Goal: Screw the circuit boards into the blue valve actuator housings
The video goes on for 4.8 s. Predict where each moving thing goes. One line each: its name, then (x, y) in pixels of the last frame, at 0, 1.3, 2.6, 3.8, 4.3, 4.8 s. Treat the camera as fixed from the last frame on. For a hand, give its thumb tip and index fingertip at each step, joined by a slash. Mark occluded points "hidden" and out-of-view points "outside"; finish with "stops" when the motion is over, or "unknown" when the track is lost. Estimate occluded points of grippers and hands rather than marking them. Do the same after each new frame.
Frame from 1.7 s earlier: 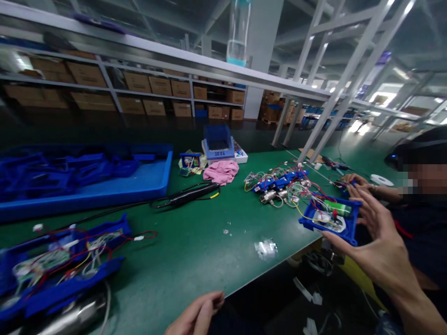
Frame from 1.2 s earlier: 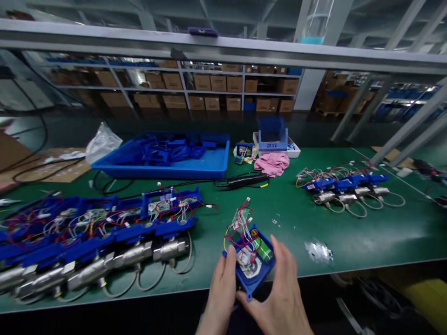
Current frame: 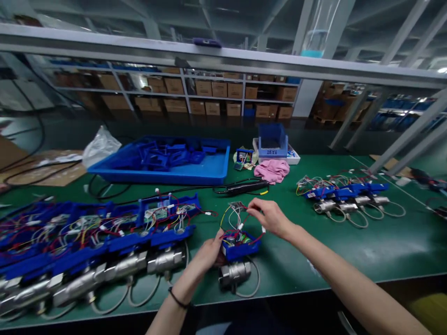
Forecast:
green circuit board with LCD: (239, 210) (234, 230) (245, 216) hidden hidden hidden
blue plastic cover with window: hidden hidden hidden hidden (156, 154) (213, 189)
left hand: (226, 230)/(226, 251) (223, 238)/(222, 220) (235, 216)/(235, 224) (152, 162)/(145, 159) (149, 154)/(144, 154) (195, 187)/(193, 187)
right hand: (247, 211)/(248, 213) (255, 232)/(249, 229) (254, 219)/(252, 219) unknown

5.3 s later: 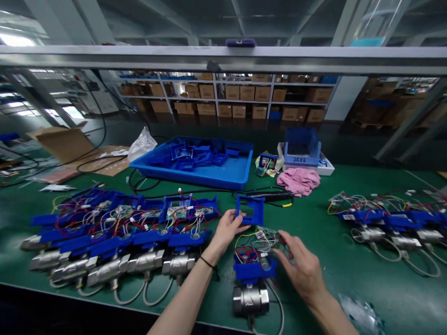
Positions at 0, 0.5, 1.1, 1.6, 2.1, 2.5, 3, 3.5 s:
green circuit board with LCD: (268, 239) (253, 223) (247, 223) (245, 224) stops
blue plastic cover with window: (250, 210) (247, 217) (244, 218) stops
left hand: (243, 215)/(240, 213) (248, 233)/(245, 220) (246, 228)/(243, 222) stops
right hand: (279, 250)/(279, 232) (266, 231)/(263, 217) (260, 228)/(256, 215) (256, 230)/(253, 216) (255, 232)/(251, 217) (255, 231)/(251, 216) (254, 228)/(251, 218) (254, 228)/(253, 224)

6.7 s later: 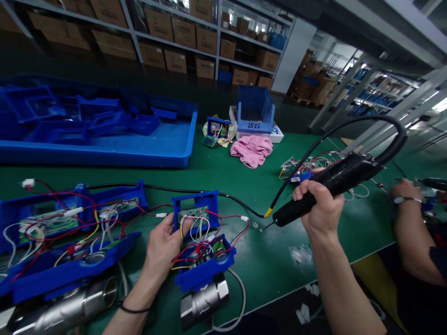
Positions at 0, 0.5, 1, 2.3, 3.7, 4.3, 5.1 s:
blue plastic cover with window: (196, 210) (196, 211) (196, 211) (205, 221) (197, 215) stops
black electric screwdriver: (325, 189) (309, 187) (307, 186) (278, 163) (243, 190) (229, 200) (282, 187)
left hand: (197, 218)/(190, 215) (197, 219)/(191, 216) (194, 218)/(191, 216) (188, 237)/(198, 210) (196, 221)/(196, 218) (196, 223)/(194, 220) (192, 222)/(180, 206)
right hand: (308, 181)/(314, 173) (294, 180)/(303, 175) (289, 179)/(300, 173) (273, 151)/(278, 147) (234, 183)/(249, 163) (200, 194)/(218, 179) (261, 184)/(274, 161)

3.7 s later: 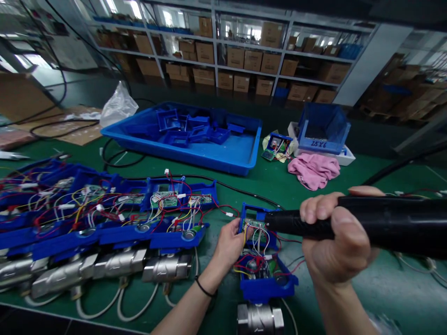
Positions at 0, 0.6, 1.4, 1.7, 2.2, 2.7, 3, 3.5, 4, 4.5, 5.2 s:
black electric screwdriver: (356, 223) (345, 230) (418, 235) (446, 231) (410, 235) outside outside outside outside outside (373, 187)
left hand: (257, 228)/(254, 225) (256, 230)/(253, 226) (251, 228)/(240, 209) (250, 229)/(238, 200) (238, 221)/(236, 210) (245, 230)/(251, 223) (291, 272)/(298, 261) (304, 288)/(300, 287) (300, 285)/(293, 286) (286, 269)/(274, 240) (278, 255)/(271, 262)
right hand: (335, 211)/(358, 193) (295, 211)/(317, 202) (374, 221)/(396, 199) (389, 218)/(405, 207) (366, 225)/(380, 214) outside outside outside outside outside (327, 186)/(341, 171)

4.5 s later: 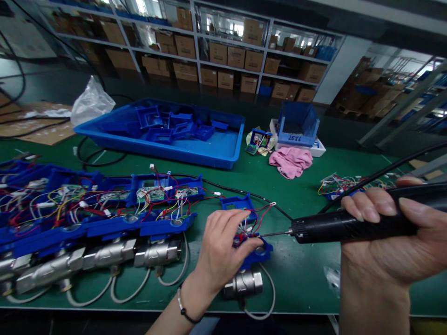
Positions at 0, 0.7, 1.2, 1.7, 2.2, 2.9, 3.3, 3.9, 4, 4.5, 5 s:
black electric screwdriver: (369, 219) (313, 164) (296, 167) (275, 166) (324, 163) (361, 207) (393, 211) (387, 226) (387, 226) (377, 225) (344, 185)
left hand: (259, 236)/(251, 216) (256, 231)/(252, 238) (255, 231)/(250, 238) (255, 229)/(249, 240) (256, 228)/(251, 239) (251, 220)/(251, 211) (261, 236)/(266, 229) (270, 245)/(272, 249) (270, 245)/(271, 248) (266, 243)/(265, 247) (229, 214)/(223, 206)
right hand: (411, 206)/(411, 186) (285, 167)/(294, 154) (269, 171)/(277, 160) (253, 173)/(259, 166) (300, 164)/(306, 152) (339, 200)/(347, 193) (375, 203)/(378, 194) (421, 215)/(415, 195) (418, 216)/(415, 195) (398, 212)/(406, 193) (364, 169)/(375, 154)

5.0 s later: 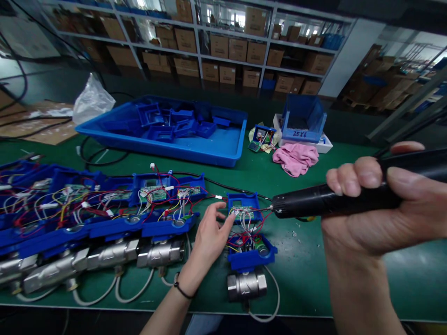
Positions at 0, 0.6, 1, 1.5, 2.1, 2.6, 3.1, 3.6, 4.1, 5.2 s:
green circuit board with LCD: (242, 213) (239, 213) (239, 213) (238, 214) (237, 214) (242, 214) (242, 209) (247, 226) (255, 252) (236, 219)
blue plastic cover with window: (243, 207) (241, 208) (241, 207) (241, 207) (241, 209) (242, 209) (241, 203) (254, 231) (256, 263) (233, 213)
black electric screwdriver: (360, 189) (295, 165) (289, 168) (273, 168) (254, 167) (264, 169) (268, 179) (270, 190) stops
left hand: (232, 215)/(225, 206) (240, 218)/(229, 205) (236, 221)/(229, 205) (237, 223)/(229, 205) (237, 221)/(228, 205) (232, 211)/(225, 221) (230, 214)/(228, 205) (227, 236)/(235, 225) (232, 256)/(239, 259) (220, 215)/(212, 206)
right hand: (385, 171)/(400, 154) (269, 170)/(277, 158) (265, 173)/(275, 161) (251, 176)/(258, 165) (237, 171)/(246, 153) (256, 178)/(256, 161) (257, 183)/(258, 171) (273, 202)/(265, 188) (273, 310)/(268, 226) unknown

